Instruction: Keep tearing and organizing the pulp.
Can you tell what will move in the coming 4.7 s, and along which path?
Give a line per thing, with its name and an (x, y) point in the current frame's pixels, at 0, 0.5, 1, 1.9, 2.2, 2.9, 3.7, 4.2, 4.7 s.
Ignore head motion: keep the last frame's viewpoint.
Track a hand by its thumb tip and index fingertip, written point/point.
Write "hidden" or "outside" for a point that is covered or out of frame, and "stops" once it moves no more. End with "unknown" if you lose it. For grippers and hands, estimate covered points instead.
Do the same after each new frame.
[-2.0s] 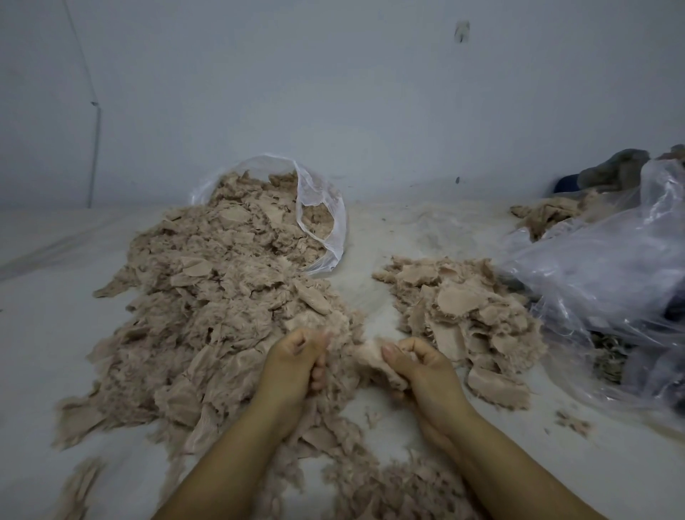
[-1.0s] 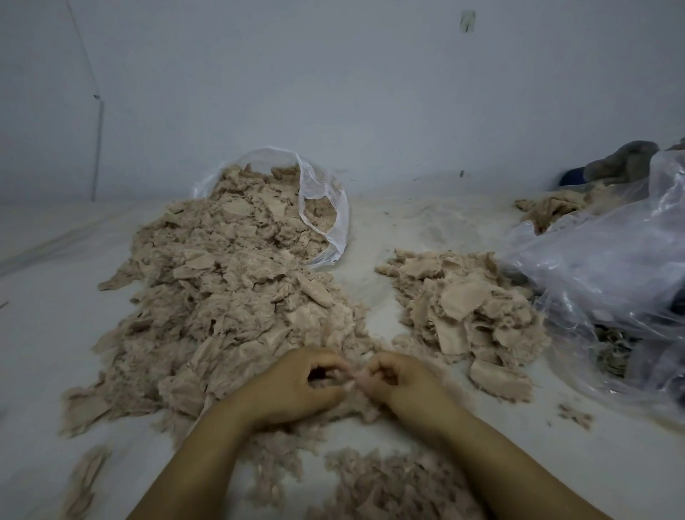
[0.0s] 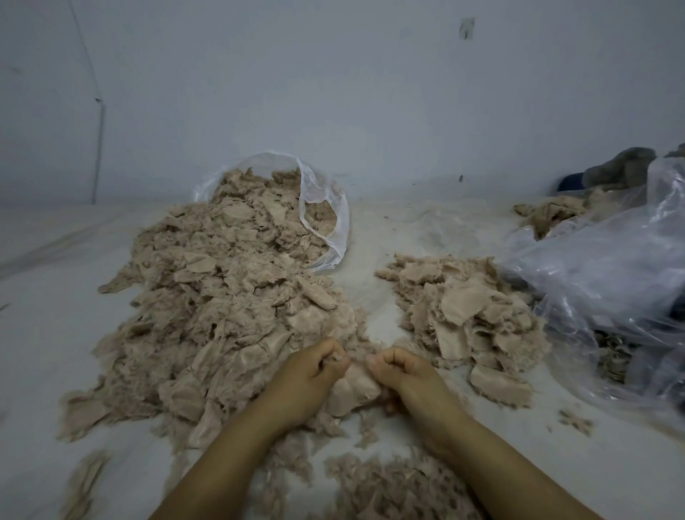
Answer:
beige pulp piece: (353, 388) (357, 407) (371, 369) (384, 355) (399, 355) (461, 302) hidden hidden hidden
left hand: (349, 358)/(347, 371) (341, 339)/(338, 361) (372, 361)/(369, 360) (373, 360)/(378, 355) (364, 373)/(367, 383) (351, 350)/(357, 336) (320, 350)/(329, 341) (336, 394)/(345, 393) (353, 347)/(350, 364)
right hand: (360, 360)/(366, 375) (354, 374)/(356, 384) (372, 349)/(378, 351) (384, 340)/(390, 339) (403, 332)/(418, 337) (467, 281)/(485, 258) (389, 367)/(378, 364) (364, 368)/(373, 377) (364, 353)/(365, 359)

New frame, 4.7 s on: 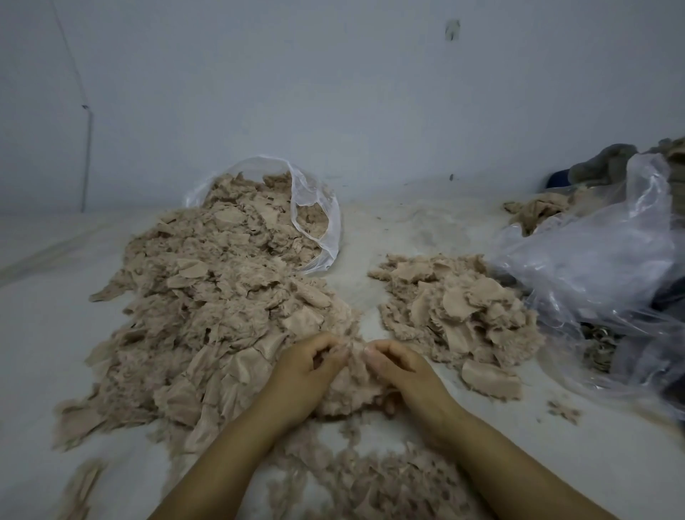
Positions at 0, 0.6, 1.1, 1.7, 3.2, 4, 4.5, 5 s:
ragged beige pulp piece: (354, 381) (362, 381) (378, 366) (359, 371) (366, 397) hidden hidden hidden
large beige pulp flake: hidden hidden hidden hidden hidden (349, 389) (338, 394) (362, 379)
left hand: (346, 347)/(344, 363) (351, 380)/(358, 366) (365, 369)/(355, 362) (345, 372)/(355, 356) (361, 347)/(359, 365) (322, 358)/(339, 353) (329, 355)/(332, 361) (357, 378)/(352, 379)
right hand: (357, 352)/(358, 359) (365, 359)/(371, 368) (382, 340)/(374, 351) (359, 359)/(359, 380) (359, 373)/(360, 377) (417, 326)/(407, 326) (333, 399)/(351, 395) (384, 357)/(384, 369)

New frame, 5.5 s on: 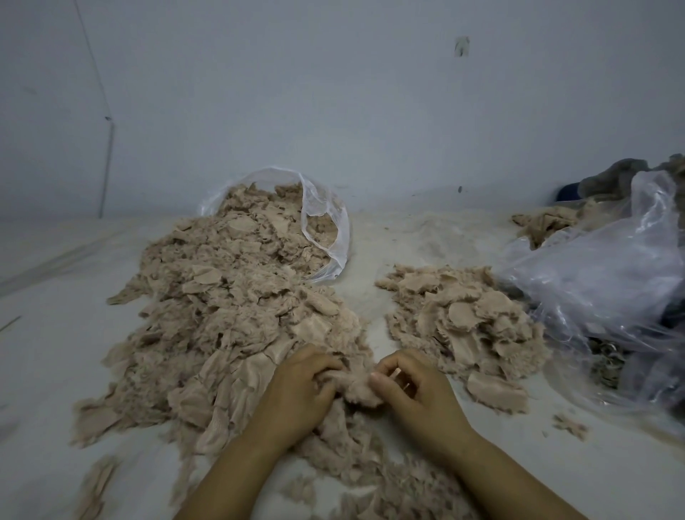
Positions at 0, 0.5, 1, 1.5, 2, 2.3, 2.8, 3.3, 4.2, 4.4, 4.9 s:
large beige pulp flake: (356, 386) (364, 385) (363, 397) (369, 385) (368, 380) (370, 382) (360, 384) (362, 391) (363, 384) (361, 383) (359, 400)
left hand: (332, 378)/(345, 363) (355, 367)/(347, 353) (344, 360)/(355, 354) (367, 387)/(359, 394) (350, 354)/(343, 370) (384, 405)/(387, 412) (357, 361)/(358, 365) (325, 344)/(336, 348) (334, 353)/(315, 359) (354, 362)/(339, 357) (366, 365)/(357, 361)
right hand: (368, 371)/(378, 386) (381, 361)/(383, 372) (365, 377)/(366, 387) (385, 353)/(388, 362) (385, 350)/(387, 384) (375, 371)/(380, 362) (352, 389)/(362, 353) (373, 364)/(375, 385) (393, 355)/(399, 377) (380, 358)/(381, 384) (360, 386)/(369, 393)

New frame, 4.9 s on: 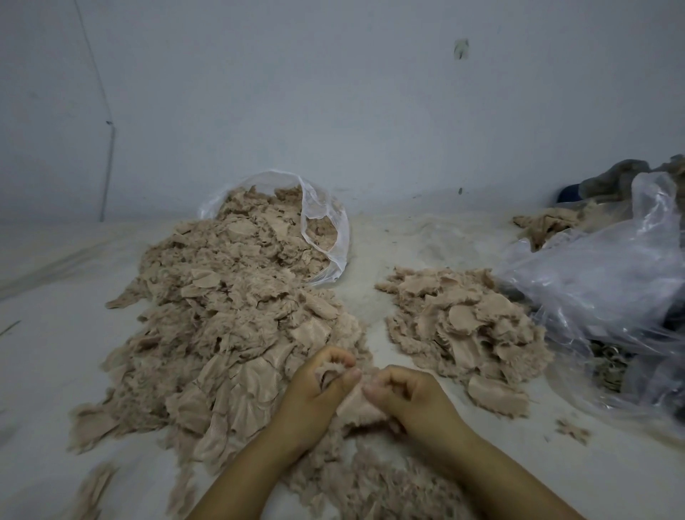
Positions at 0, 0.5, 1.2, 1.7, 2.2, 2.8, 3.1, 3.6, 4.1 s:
large beige pulp flake: (359, 403) (365, 397) (367, 383) (349, 387) (360, 396) (343, 381) (359, 389) (399, 357) (504, 314)
left hand: (365, 367)/(357, 364) (358, 373)/(356, 381) (351, 368)/(358, 378) (358, 394)/(358, 355) (361, 373)/(361, 384) (343, 352)/(348, 375) (355, 354)/(364, 368) (345, 374)/(351, 380) (342, 362)/(337, 379)
right hand: (360, 389)/(368, 396) (364, 379)/(374, 394) (376, 364)/(369, 382) (354, 383)/(357, 375) (371, 361)/(374, 381) (390, 348)/(402, 408) (371, 369)/(383, 385) (407, 345)/(403, 348) (381, 365)/(375, 357)

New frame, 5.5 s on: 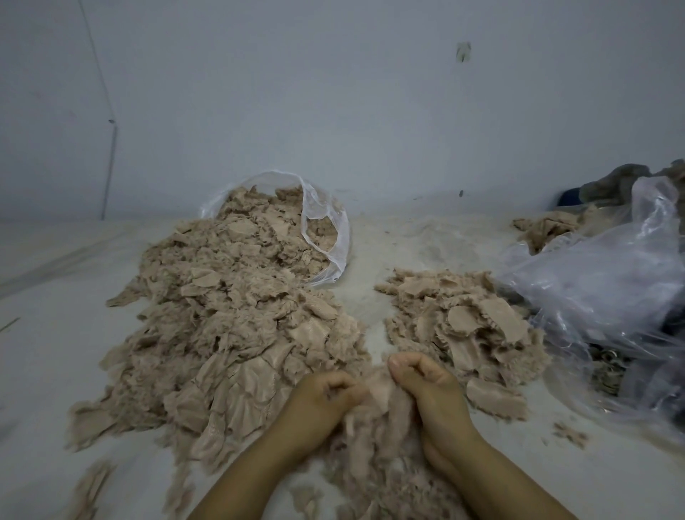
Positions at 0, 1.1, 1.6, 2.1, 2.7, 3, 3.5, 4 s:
beige pulp flake: (377, 405) (378, 389) (393, 372) (415, 353) hidden hidden hidden hidden
crumpled beige pulp clump: hidden (355, 415) (358, 425) (356, 424) (357, 408) (365, 401) (357, 411) (368, 405)
left hand: (368, 389)/(369, 403) (350, 372)/(357, 387) (379, 386)/(374, 372) (360, 393)/(363, 406) (362, 376)/(372, 388) (357, 370)/(356, 391) (345, 350)/(345, 372) (369, 371)/(365, 356)
right hand: (385, 365)/(385, 369) (376, 368)/(380, 379) (387, 358)/(384, 360) (418, 348)/(422, 354) (345, 396)/(347, 394) (347, 406)/(359, 398) (363, 393)/(359, 394) (387, 396)/(362, 384)

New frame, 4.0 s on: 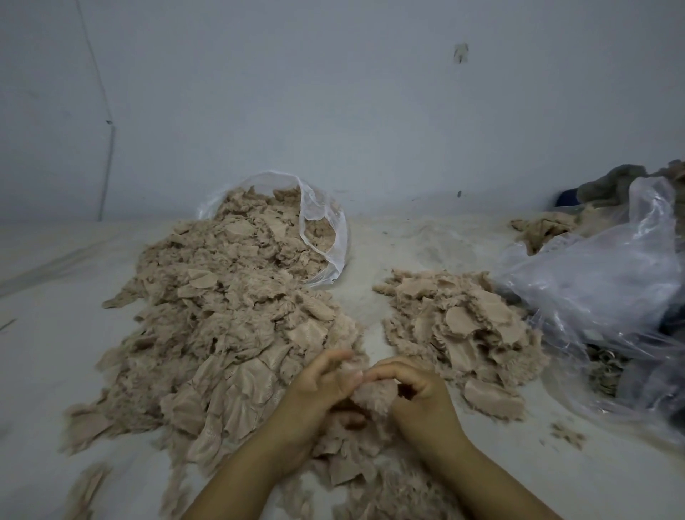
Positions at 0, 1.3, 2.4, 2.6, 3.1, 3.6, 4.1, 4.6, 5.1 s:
crumpled beige pulp clump: (366, 407) (356, 410) (356, 420) (362, 420) (360, 414) (350, 419) (368, 400) (369, 402) (370, 410)
left hand: (366, 373)/(363, 358) (306, 343)/(318, 342) (348, 400)/(357, 381) (351, 407)/(365, 402) (371, 396)/(381, 368) (340, 366)/(337, 389) (360, 383)/(362, 402) (349, 383)/(341, 406) (357, 401)/(375, 405)
right hand: (384, 398)/(360, 386) (370, 367)/(371, 392) (366, 401)/(368, 406) (368, 379)/(379, 389) (355, 402)/(349, 392) (351, 404)/(367, 406) (386, 375)/(387, 381) (379, 367)/(385, 383) (360, 387)/(368, 387)

